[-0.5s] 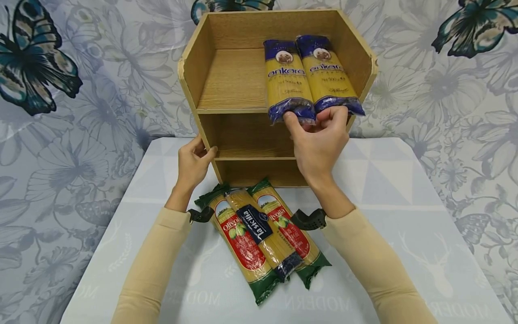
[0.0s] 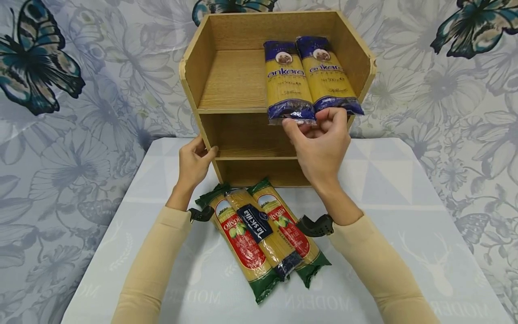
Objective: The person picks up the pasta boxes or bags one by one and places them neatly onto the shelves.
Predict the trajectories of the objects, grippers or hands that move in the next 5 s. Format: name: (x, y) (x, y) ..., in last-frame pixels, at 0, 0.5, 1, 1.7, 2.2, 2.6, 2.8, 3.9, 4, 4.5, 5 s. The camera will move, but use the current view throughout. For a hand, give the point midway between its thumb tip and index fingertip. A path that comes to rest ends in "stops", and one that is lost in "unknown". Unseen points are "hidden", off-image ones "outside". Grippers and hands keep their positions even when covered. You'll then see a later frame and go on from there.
right hand: (302, 118) (305, 136) (307, 165) (297, 199) (298, 216) (299, 226) (299, 229) (298, 245) (298, 245) (298, 244) (302, 242)

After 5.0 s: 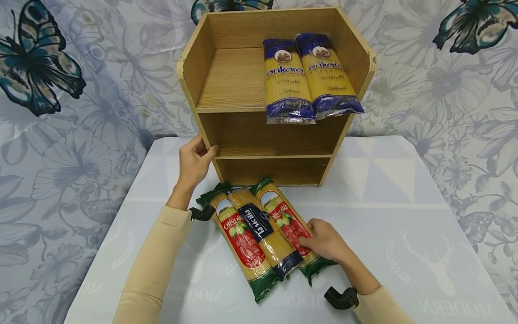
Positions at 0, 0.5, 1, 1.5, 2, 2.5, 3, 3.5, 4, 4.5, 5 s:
right hand: (302, 241) (304, 238) (306, 242) (310, 239) (311, 240) (312, 239) (310, 233) (312, 226) (302, 231) (290, 243) (284, 244)

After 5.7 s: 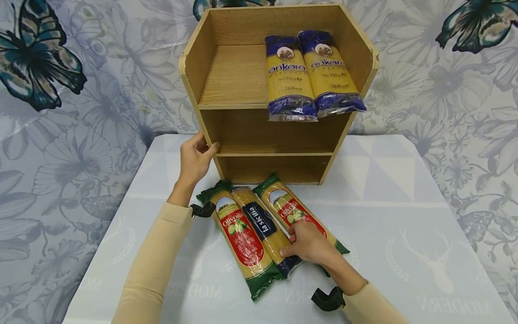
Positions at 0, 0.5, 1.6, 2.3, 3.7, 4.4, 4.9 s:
navy-labelled La Sicilia spaghetti bag: (266, 229) (265, 231) (265, 231) (266, 231) (267, 226) (265, 214) (256, 186)
right hand: (284, 248) (282, 256) (280, 251) (282, 246) (283, 243) (283, 238) (272, 213)

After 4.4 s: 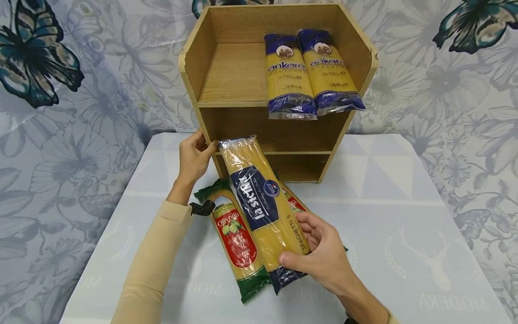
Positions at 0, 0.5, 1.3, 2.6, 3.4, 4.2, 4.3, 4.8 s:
navy-labelled La Sicilia spaghetti bag: (264, 212) (255, 184) (250, 150) (234, 120) (233, 113) (239, 94) (239, 92) (242, 85)
right hand: (283, 236) (272, 211) (263, 177) (238, 149) (234, 135) (245, 119) (245, 118) (250, 114)

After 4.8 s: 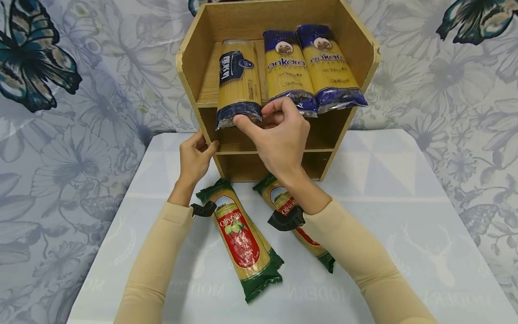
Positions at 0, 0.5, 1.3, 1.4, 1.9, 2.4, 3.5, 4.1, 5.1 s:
navy-labelled La Sicilia spaghetti bag: (240, 84) (238, 76) (241, 70) stops
right hand: (249, 114) (248, 108) (253, 106) (253, 106) (251, 104) (250, 107) (278, 135) (298, 168) (315, 199)

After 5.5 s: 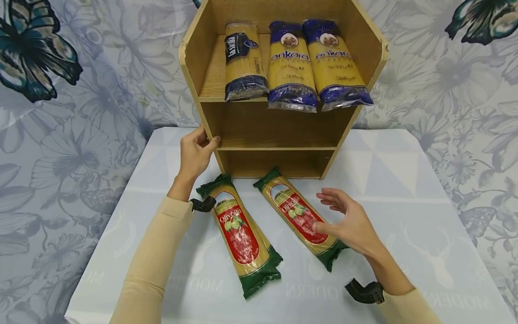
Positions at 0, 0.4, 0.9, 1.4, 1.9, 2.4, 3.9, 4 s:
green and red Olivoila spaghetti bag: (301, 217) (301, 217) (301, 217) (302, 218) (303, 223) (304, 223) (318, 205) (321, 201)
right hand: (317, 208) (317, 217) (315, 225) (315, 228) (313, 235) (314, 235) (329, 224) (330, 220)

